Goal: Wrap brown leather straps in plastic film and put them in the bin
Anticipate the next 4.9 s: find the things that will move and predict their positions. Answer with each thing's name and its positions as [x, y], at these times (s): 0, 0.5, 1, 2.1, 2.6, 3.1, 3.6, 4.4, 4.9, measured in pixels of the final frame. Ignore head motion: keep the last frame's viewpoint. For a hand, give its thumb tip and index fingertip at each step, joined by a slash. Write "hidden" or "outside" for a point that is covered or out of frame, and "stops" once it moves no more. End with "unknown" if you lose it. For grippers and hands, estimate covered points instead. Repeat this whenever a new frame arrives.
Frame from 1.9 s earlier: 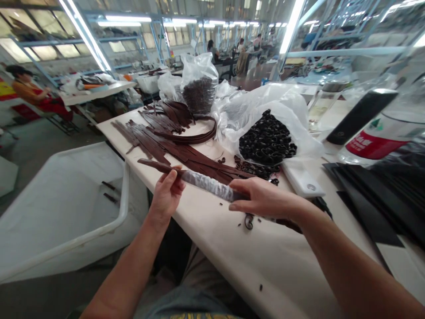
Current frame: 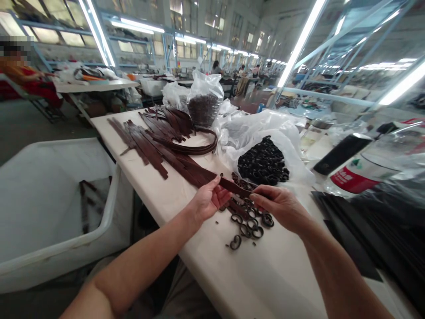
brown leather strap: [203, 174] [276, 190] [313, 245] [359, 266] [353, 262] [356, 262] [380, 273] [388, 291] [390, 313]
left hand: [219, 176]/[225, 179] [203, 159]/[206, 162] [258, 215]/[276, 225] [249, 224]/[248, 230] [244, 202]/[241, 210] [228, 176]/[229, 177] [251, 209]/[245, 210] [260, 230]/[256, 219] [245, 220]/[245, 216]
right hand: [250, 194]/[251, 202] [407, 236]/[400, 241] [379, 227]/[369, 211] [254, 230]/[250, 226] [261, 224]/[258, 228] [263, 220]/[260, 223] [267, 221]/[263, 221] [259, 230]/[257, 235] [251, 233]/[250, 233]

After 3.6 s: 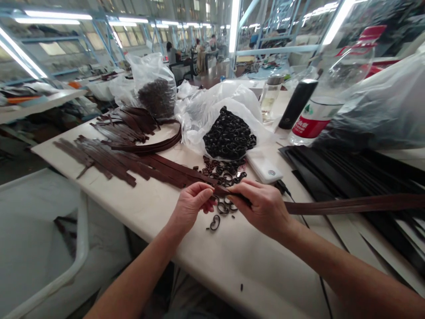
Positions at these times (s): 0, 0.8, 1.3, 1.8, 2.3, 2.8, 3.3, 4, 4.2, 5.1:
brown leather strap: [325, 207] [333, 221] [338, 238] [332, 247] [323, 249] [287, 252] [302, 257] [243, 196] [218, 204] hidden
left hand: [212, 188]/[212, 191] [221, 207]/[222, 196] [207, 202]/[212, 197] [201, 197]/[203, 191] [213, 210]/[217, 204] [198, 207]/[203, 201] [212, 216]/[214, 209] [162, 192]/[160, 181] [156, 210]/[158, 198] [170, 164]/[175, 168]
right hand: [229, 195]/[228, 195] [222, 206]/[223, 211] [220, 211]/[220, 211] [219, 212]/[222, 205] [217, 216]/[213, 211] [219, 212]/[229, 225] [214, 224]/[210, 223] [214, 286]/[193, 268] [240, 201]/[214, 192] unknown

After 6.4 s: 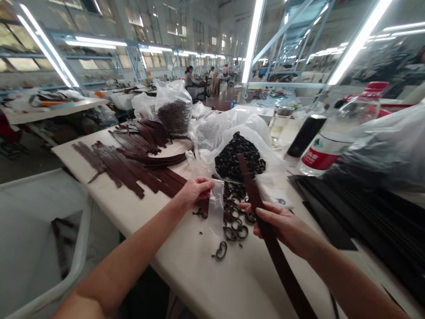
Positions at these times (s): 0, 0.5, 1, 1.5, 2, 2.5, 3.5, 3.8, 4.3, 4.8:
brown leather strap: [274, 248] [283, 264] [283, 284] [299, 307] [272, 284] [268, 279] [261, 272] stops
clear plastic sleeve: [216, 206] [242, 229] [231, 243] [236, 231] [217, 195] [207, 190] [210, 191] [211, 193] [201, 194] [199, 194]
left hand: [216, 183]/[211, 187] [205, 213]/[199, 196] [169, 211]/[165, 200] [237, 252]/[237, 254] [195, 187]/[196, 190] [190, 181]/[187, 187] [189, 185]/[191, 183] [189, 186]/[192, 183] [188, 184]/[189, 185] [189, 186]/[192, 187]
right hand: [255, 209]/[244, 207] [249, 210]/[241, 210] [242, 217]/[234, 215] [248, 215]/[238, 213] [234, 247]/[241, 264] [232, 246]/[241, 264] [231, 244]/[239, 260] [232, 242]/[239, 256] [232, 242]/[239, 256] [233, 239]/[238, 252]

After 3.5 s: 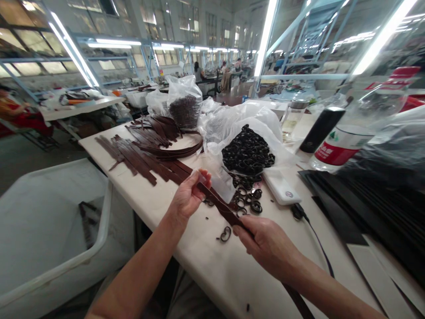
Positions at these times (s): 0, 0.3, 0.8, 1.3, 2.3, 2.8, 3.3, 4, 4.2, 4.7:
brown leather strap: [262, 251] [261, 250] [261, 250] [263, 250] [246, 214] [252, 222] [247, 230] [257, 251] [259, 256] [259, 271]
clear plastic sleeve: [218, 179] [218, 180] [209, 181] [207, 180] [218, 161] [223, 170] [212, 172] [222, 199] [222, 194] [216, 199]
left hand: [198, 173]/[200, 171] [198, 173]/[201, 170] [197, 172]/[198, 172] [198, 173]/[201, 174] [229, 174]/[234, 175] [232, 188]/[234, 193] [226, 188]/[231, 189] [210, 185]/[216, 188] [203, 182]/[208, 179] [206, 179]/[207, 182]

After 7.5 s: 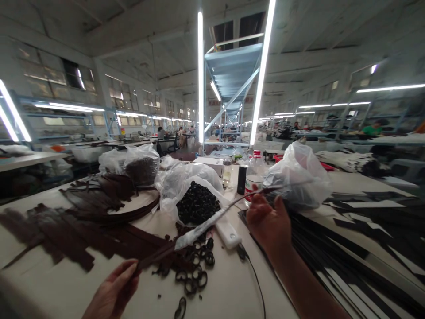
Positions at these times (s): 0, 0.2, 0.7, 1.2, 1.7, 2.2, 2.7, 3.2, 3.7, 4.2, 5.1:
brown leather strap: [183, 243] [200, 248] [229, 247] [230, 251] [234, 257] [238, 252] [240, 251] [241, 254] [241, 258] [243, 263] [257, 276]
clear plastic sleeve: [199, 230] [226, 238] [230, 244] [229, 251] [234, 257] [237, 255] [239, 252] [240, 255] [239, 260] [241, 265] [250, 281]
left hand: [140, 266]/[134, 262] [175, 262]/[169, 260] [179, 284]/[176, 284] [177, 279]/[174, 261] [180, 280]/[179, 263] [167, 237]/[170, 237] [173, 237]/[171, 243] [181, 260]/[179, 258] [184, 277]/[182, 268] [174, 277]/[174, 271] [173, 279]/[173, 273]
right hand: [276, 192]/[258, 188] [334, 195]/[322, 184] [190, 278]/[186, 282] [180, 289]/[179, 282] [181, 290]/[187, 290] [186, 277]/[188, 281] [192, 260]/[194, 264] [189, 267]/[191, 270] [186, 274]/[187, 280] [185, 278]/[185, 276] [183, 286]/[192, 290]

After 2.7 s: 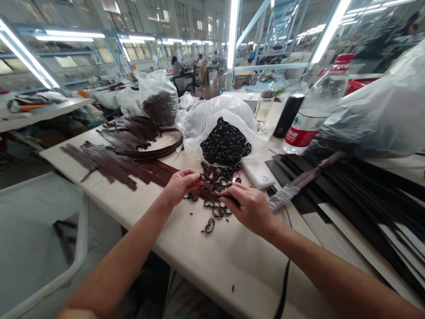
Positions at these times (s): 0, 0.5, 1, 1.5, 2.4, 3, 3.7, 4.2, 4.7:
brown leather strap: [284, 196] [286, 199] [286, 203] [288, 207] [304, 221] [296, 223] [294, 231] [267, 234] [238, 214]
clear plastic sleeve: [283, 197] [284, 200] [283, 204] [284, 209] [293, 224] [281, 220] [238, 213] [211, 209] [207, 206]
left hand: [201, 174]/[199, 179] [211, 196]/[208, 193] [215, 209]/[213, 201] [205, 207]/[204, 203] [204, 209]/[203, 204] [193, 206]/[192, 201] [206, 215]/[204, 207] [196, 207]/[196, 200] [171, 203]/[171, 197]
right hand: [223, 197]/[224, 199] [220, 202]/[221, 204] [217, 207]/[218, 212] [215, 209]/[215, 208] [213, 214]/[222, 217] [212, 219]/[217, 210] [210, 221]/[220, 217] [214, 220]/[218, 221] [231, 219]/[235, 220]

